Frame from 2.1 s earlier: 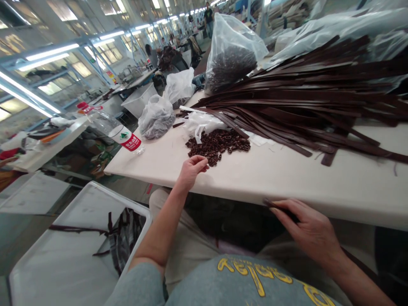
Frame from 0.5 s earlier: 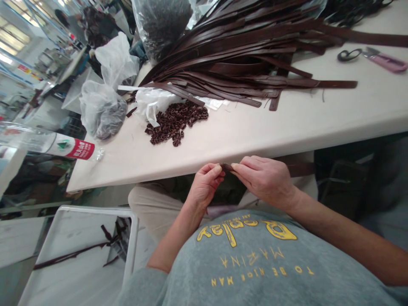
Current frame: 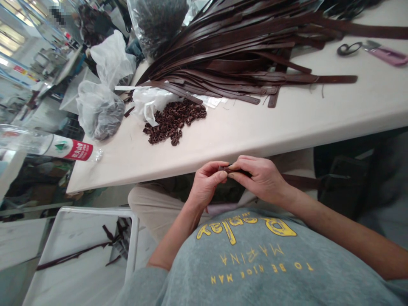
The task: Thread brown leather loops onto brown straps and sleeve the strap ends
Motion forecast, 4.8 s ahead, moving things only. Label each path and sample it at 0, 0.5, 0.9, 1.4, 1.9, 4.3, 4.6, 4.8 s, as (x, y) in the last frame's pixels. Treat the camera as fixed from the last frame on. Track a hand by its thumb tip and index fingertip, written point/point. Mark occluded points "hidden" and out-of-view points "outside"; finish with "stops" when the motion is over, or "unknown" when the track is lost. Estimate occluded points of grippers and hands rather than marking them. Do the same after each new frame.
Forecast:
long brown leather strap: (241, 172) (228, 174) (230, 178) (232, 182) (224, 181) hidden hidden (262, 171)
translucent white sleeve: hidden hidden hidden hidden hidden (147, 111) (155, 123) (177, 143)
left hand: (228, 173)/(226, 165) (218, 172)/(217, 168) (225, 179)/(224, 172) (217, 176)/(216, 172) (232, 185)/(229, 177) (155, 120)/(157, 125) (163, 131)/(171, 134) (188, 153)/(188, 159)
right hand: (230, 171)/(228, 173) (230, 177)/(230, 175) (227, 181)/(233, 187) (237, 188)/(242, 190) (228, 186)/(233, 189) unknown

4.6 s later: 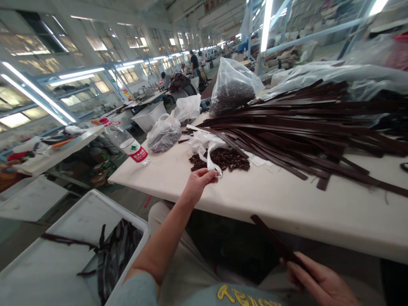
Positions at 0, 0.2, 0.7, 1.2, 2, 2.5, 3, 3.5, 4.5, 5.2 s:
long brown leather strap: hidden (306, 254) (247, 212) (284, 248) (289, 243) (302, 248) (289, 268) (289, 260) (265, 269) (252, 260)
translucent white sleeve: (211, 162) (225, 184) (241, 185) (253, 217) (257, 230) (258, 218) (245, 214) (247, 212) (215, 227) (224, 230)
left hand: (216, 170)/(218, 174) (232, 197)/(228, 202) (251, 194)/(238, 197) (249, 189)/(248, 195) (263, 258)/(266, 260) (255, 230)/(249, 233) (237, 193)/(241, 199) (240, 197)/(243, 202) (229, 231)/(228, 233) (234, 232)/(235, 235)

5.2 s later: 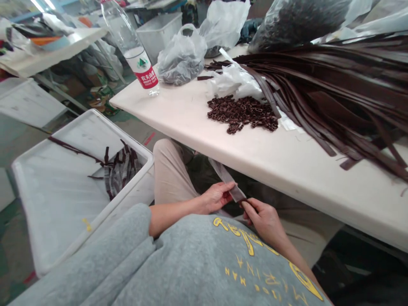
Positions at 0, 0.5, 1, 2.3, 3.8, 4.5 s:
long brown leather strap: (243, 201) (243, 208) (251, 213) (233, 194) (250, 202) (253, 200)
translucent white sleeve: (225, 177) (216, 173) hidden (243, 204) hidden hidden
right hand: (242, 203)/(243, 213) (244, 210)/(246, 222) (249, 212)/(251, 224) (258, 222)/(262, 235) (256, 208)/(252, 211) (253, 202)/(249, 196)

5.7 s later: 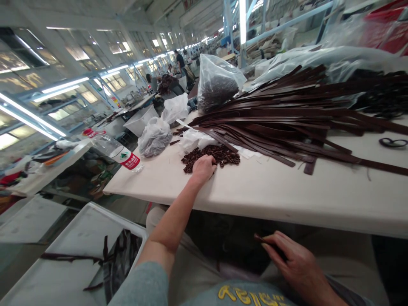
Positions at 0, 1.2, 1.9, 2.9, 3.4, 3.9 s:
long brown leather strap: (271, 245) (276, 215) (269, 221) (260, 228) (259, 234) (256, 236)
translucent white sleeve: hidden (367, 278) (357, 277) hidden hidden hidden
small brown leather loop: hidden (247, 202) (251, 213) hidden hidden hidden
left hand: (216, 166)/(217, 165) (245, 202)/(244, 196) (253, 219)/(250, 210) (248, 221)/(248, 215) (254, 233)/(253, 223) (255, 237)/(253, 228)
right hand: (266, 246)/(263, 246) (264, 210)/(261, 213) (259, 220)/(255, 220) (259, 234)/(260, 230) (262, 240)/(269, 251) (259, 244)/(268, 250)

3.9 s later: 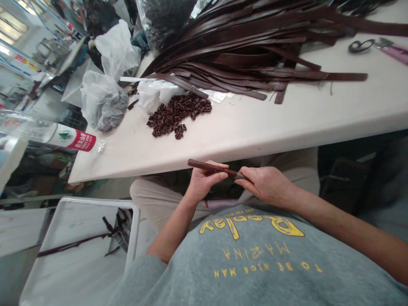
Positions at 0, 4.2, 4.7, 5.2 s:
long brown leather strap: hidden hidden (217, 70) (251, 139)
left hand: (230, 175)/(228, 168) (192, 62)/(193, 60) (209, 64)/(211, 65) (220, 115)/(230, 115)

